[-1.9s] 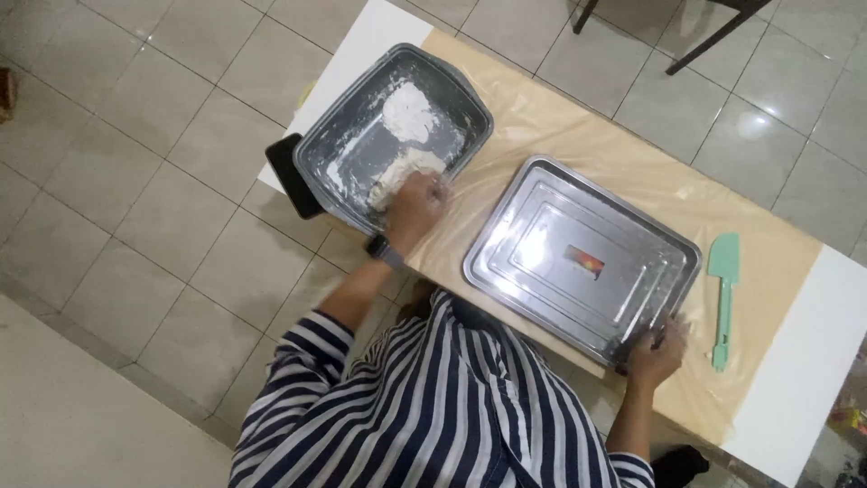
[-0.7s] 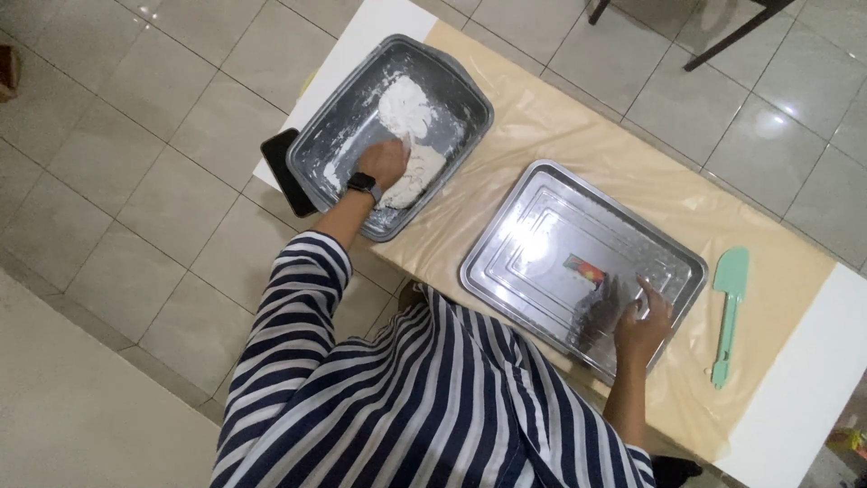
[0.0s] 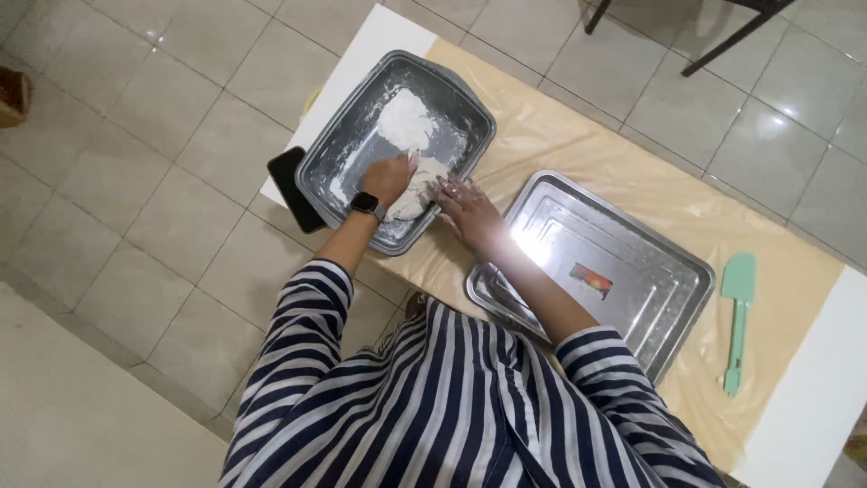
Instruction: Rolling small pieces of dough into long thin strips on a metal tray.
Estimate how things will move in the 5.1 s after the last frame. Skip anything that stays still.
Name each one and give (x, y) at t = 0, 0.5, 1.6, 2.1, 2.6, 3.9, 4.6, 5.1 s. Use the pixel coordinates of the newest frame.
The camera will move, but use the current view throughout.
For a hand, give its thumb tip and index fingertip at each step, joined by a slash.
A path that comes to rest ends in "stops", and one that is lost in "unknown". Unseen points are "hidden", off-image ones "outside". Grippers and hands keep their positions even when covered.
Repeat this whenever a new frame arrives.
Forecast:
small dough piece: hidden hidden (421, 127) (583, 222) (587, 251) (614, 230) (621, 235) (635, 228)
gray plastic basin: (396, 150) (408, 145) (414, 147) (427, 145) stops
left hand: (418, 163)/(399, 171) (390, 118)/(380, 131) (403, 98)/(423, 106) (600, 218)/(587, 201) (558, 205)/(586, 200) (611, 211)/(632, 183) (598, 204)/(643, 184) (626, 207)/(672, 184)
right hand: (434, 217)/(429, 191) (440, 215)/(438, 201) (449, 204)/(449, 194) (615, 205)/(614, 174) (625, 245)/(605, 240) (641, 229)/(658, 203) (630, 216)/(647, 206) (679, 215)/(691, 192)

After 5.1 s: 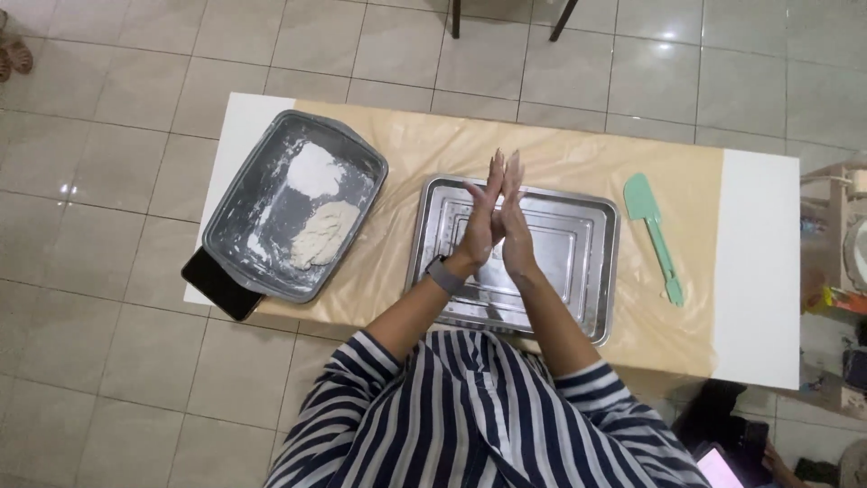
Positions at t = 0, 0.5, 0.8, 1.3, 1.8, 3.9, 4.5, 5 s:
small dough piece: (500, 203) (502, 212) (498, 219) (501, 217) (482, 218) (508, 223) (495, 211) (500, 223)
left hand: (475, 191)/(510, 154) (468, 186)/(480, 154) (473, 179)/(483, 163) (455, 193)/(480, 199) (451, 174)/(489, 184) (466, 190)/(501, 169) (506, 201)/(513, 169) (490, 204)/(499, 173)
right hand: (526, 178)/(536, 153) (516, 176)/(526, 153) (510, 188)/(518, 164) (531, 164)/(535, 139) (487, 253)/(487, 206) (552, 174)/(537, 146) (564, 172)/(556, 147) (517, 156)/(528, 134)

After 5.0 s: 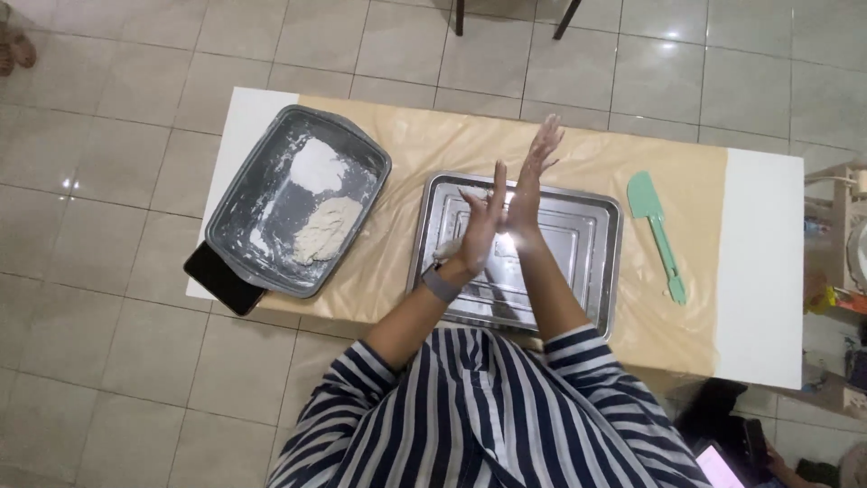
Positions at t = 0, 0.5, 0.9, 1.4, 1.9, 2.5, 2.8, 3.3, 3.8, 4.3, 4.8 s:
small dough piece: (504, 220) (500, 212) (497, 206) (491, 192) (508, 216) (497, 214) (498, 214) (506, 203) (496, 200) (509, 229) (515, 232)
left hand: (494, 200)/(504, 169) (469, 174)/(490, 147) (470, 189)/(508, 167) (446, 179)/(497, 175) (470, 177)/(516, 161) (453, 170)/(514, 136) (451, 171)/(507, 138) (466, 183)/(520, 161) (513, 210)/(510, 214) (498, 234)/(503, 215) (504, 225)/(507, 223)
right hand: (522, 151)/(534, 129) (486, 164)/(512, 137) (501, 159)/(522, 135) (496, 174)/(502, 140) (503, 175)/(526, 138) (532, 173)/(543, 145) (547, 171)/(549, 139) (561, 157)/(566, 125) (532, 177)/(527, 157) (515, 231)/(516, 219) (528, 231)/(524, 225)

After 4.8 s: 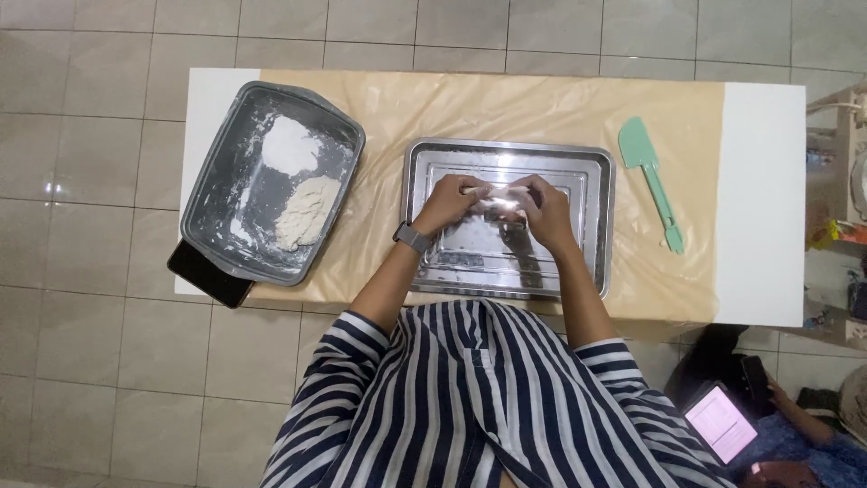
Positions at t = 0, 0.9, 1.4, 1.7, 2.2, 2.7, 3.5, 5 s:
small dough piece: (500, 194) (507, 209) (496, 210) (510, 213) (514, 210) (513, 215) (537, 233) (537, 229)
left hand: (487, 189)/(491, 185) (495, 191)/(512, 209) (470, 169)/(501, 201) (471, 172)/(465, 174) (439, 202)/(436, 181) (445, 207)/(437, 178) stops
right hand: (513, 191)/(508, 186) (523, 192)/(552, 150) (519, 216)/(524, 166) (521, 175)/(526, 153) (483, 201)/(499, 169) (495, 183)/(515, 149) (517, 218)/(538, 185) (512, 215)/(528, 179)

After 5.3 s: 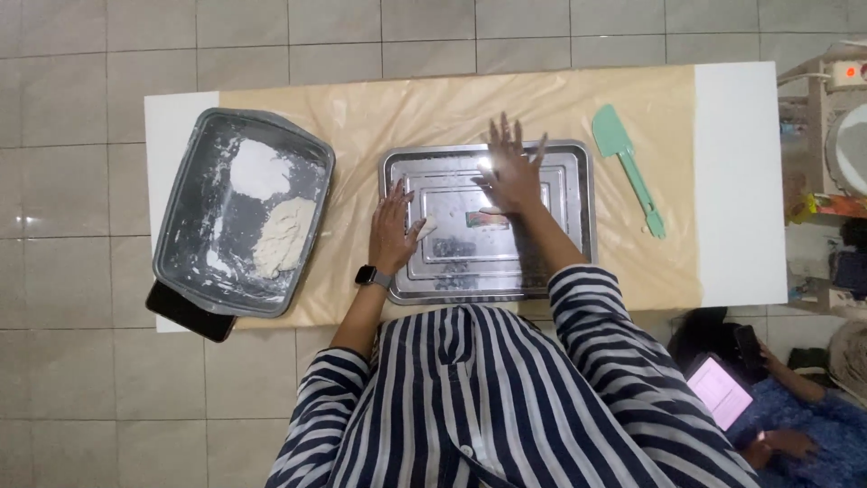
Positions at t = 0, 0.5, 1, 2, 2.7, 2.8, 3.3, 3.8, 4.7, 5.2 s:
small dough piece: (501, 211) (509, 222) (505, 209) (496, 205) (493, 218) (497, 236) (497, 233) (503, 229) (505, 212) (516, 218)
right hand: (476, 156)/(496, 116) (459, 223)/(470, 185) (446, 196)/(458, 154) (428, 189)/(437, 149) (458, 214)/(465, 177) (461, 233)/(466, 196) (463, 227)/(469, 192) (477, 219)/(486, 184) (491, 174)/(513, 128) (552, 152)/(560, 129)

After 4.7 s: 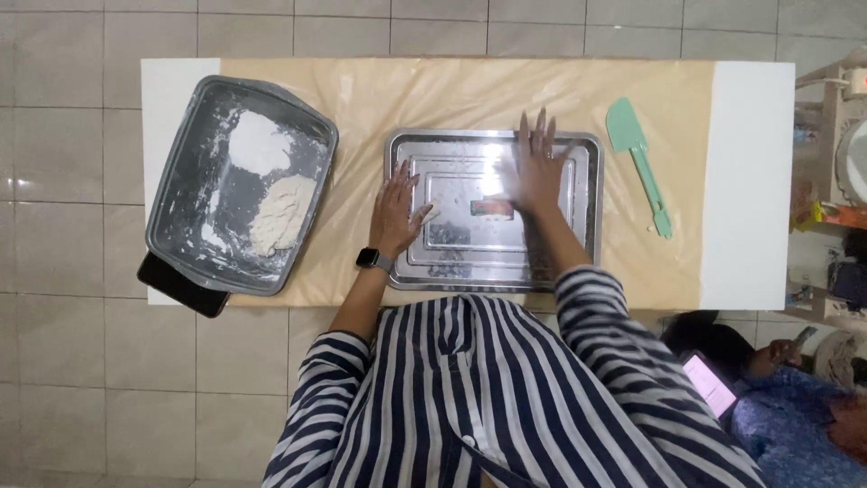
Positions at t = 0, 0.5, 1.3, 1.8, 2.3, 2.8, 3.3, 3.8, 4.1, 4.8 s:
right hand: (498, 159)/(524, 113) (562, 140)/(572, 116) (505, 158)/(526, 113) (507, 154)/(529, 116) (531, 156)/(553, 118) (510, 172)/(524, 134) (512, 161)/(526, 120) (545, 110)/(565, 77) (489, 157)/(498, 115) (472, 205)/(479, 168)

